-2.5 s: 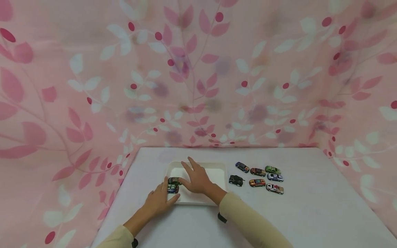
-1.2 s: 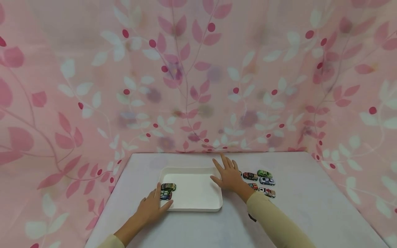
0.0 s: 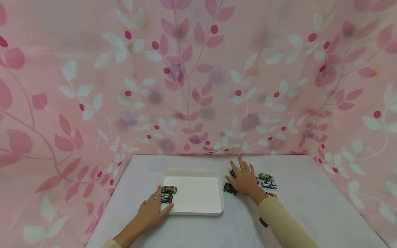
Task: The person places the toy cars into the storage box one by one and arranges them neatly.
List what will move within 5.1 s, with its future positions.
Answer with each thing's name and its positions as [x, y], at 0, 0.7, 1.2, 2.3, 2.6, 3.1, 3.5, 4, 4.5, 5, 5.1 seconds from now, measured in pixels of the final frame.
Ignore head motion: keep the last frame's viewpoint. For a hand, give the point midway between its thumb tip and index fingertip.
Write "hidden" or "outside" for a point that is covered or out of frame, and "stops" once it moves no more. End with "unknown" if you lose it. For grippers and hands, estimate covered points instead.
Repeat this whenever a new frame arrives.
light green toy car: [266, 177] hidden hidden [271, 176] [269, 175] [269, 174] [266, 169] [257, 164] [247, 165] stops
right hand: [228, 170] [245, 168] [258, 166] [272, 178] [270, 179] [269, 178] [265, 173] [255, 167] [245, 166] [243, 167] [241, 167]

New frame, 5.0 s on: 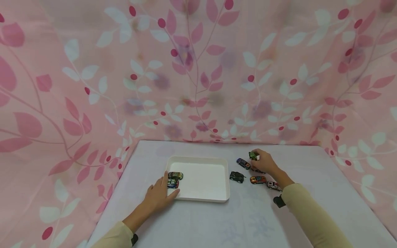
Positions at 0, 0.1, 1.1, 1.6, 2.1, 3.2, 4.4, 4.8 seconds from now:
light green toy car: [254, 156] [253, 155] [239, 155] [220, 155] [207, 160] [194, 167] [180, 169] [177, 168]
right hand: [250, 158] [249, 157] [234, 155] [217, 156] [203, 161] [190, 167] [181, 171] [180, 170]

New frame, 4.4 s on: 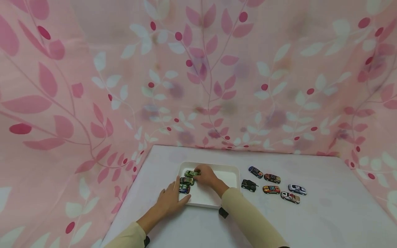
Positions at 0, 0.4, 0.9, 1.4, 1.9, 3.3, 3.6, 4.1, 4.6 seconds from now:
right hand: [192, 176] [191, 174] [190, 173] [193, 167] [220, 159] [247, 162] [246, 166] [248, 181] [248, 188]

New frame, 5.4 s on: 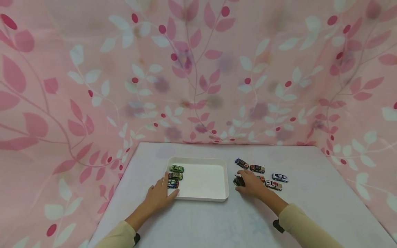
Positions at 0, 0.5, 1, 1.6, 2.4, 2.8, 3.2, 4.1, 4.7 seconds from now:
dark green toy armored vehicle: [239, 181] [241, 175] [230, 168] [210, 175] [193, 184] [191, 187] stops
right hand: [235, 182] [239, 176] [227, 170] [208, 177] [190, 188] stops

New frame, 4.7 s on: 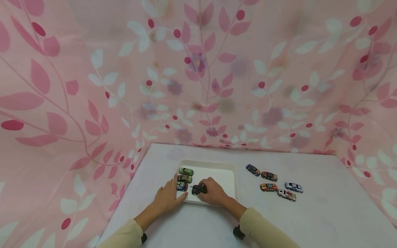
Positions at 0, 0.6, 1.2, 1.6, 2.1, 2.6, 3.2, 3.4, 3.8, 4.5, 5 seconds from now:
right hand: [197, 193] [197, 192] [197, 192] [196, 191] [212, 171] [253, 166] [278, 166] [282, 166] [269, 165] [251, 169] [248, 172]

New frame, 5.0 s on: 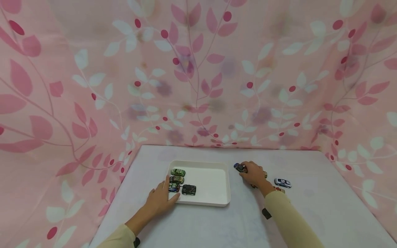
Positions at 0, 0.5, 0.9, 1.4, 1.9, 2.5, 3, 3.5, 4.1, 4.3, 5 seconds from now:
dark blue toy car: [241, 168] [235, 159] [223, 157] [213, 163] [203, 173] [195, 178] [193, 179] stops
right hand: [239, 171] [234, 161] [222, 159] [212, 165] [201, 176] [195, 180] [193, 180] [192, 180] [194, 176] [197, 173] [236, 166]

